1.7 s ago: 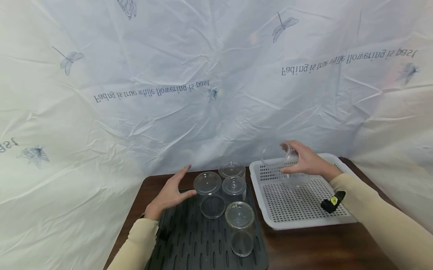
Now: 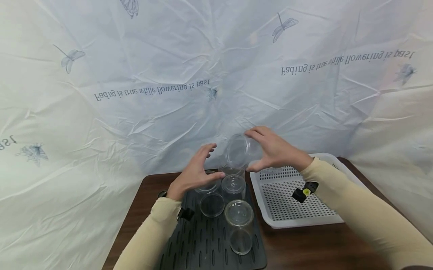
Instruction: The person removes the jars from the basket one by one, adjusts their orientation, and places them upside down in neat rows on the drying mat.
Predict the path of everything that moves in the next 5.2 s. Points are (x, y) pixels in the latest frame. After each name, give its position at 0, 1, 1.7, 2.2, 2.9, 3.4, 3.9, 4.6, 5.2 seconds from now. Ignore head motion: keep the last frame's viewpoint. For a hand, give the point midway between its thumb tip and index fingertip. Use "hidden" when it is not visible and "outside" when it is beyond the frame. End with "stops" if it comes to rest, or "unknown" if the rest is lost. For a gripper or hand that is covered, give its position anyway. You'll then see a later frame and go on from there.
large clear plastic jar: (251, 155) (241, 156) (243, 158) (244, 158) (244, 155) stops
right hand: (248, 151) (235, 155) (233, 158) (233, 160) (244, 136) (256, 130) (262, 134) (265, 141) (261, 146)

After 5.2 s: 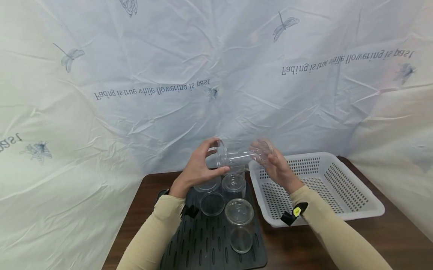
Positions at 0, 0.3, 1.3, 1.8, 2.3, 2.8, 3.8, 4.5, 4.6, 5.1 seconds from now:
large clear plastic jar: (245, 152) (245, 152) (246, 152) (240, 154) (227, 164) (218, 175) (208, 199) (203, 207) (203, 208) (203, 214)
left hand: (226, 154) (226, 155) (222, 157) (210, 161) (199, 166) (194, 174) (193, 194) (198, 204) (198, 205) (200, 211)
right hand: (262, 146) (260, 147) (264, 143) (257, 142) (245, 149) (233, 160) (212, 188) (203, 200) (202, 201) (199, 208)

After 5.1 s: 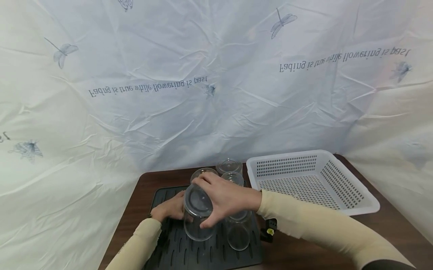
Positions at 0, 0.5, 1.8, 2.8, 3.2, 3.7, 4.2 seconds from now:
large clear plastic jar: (200, 211) (202, 215) (208, 224) (208, 226) (209, 227) (210, 230) (211, 232)
right hand: (195, 205) (196, 209) (199, 219) (200, 223) (201, 226) stops

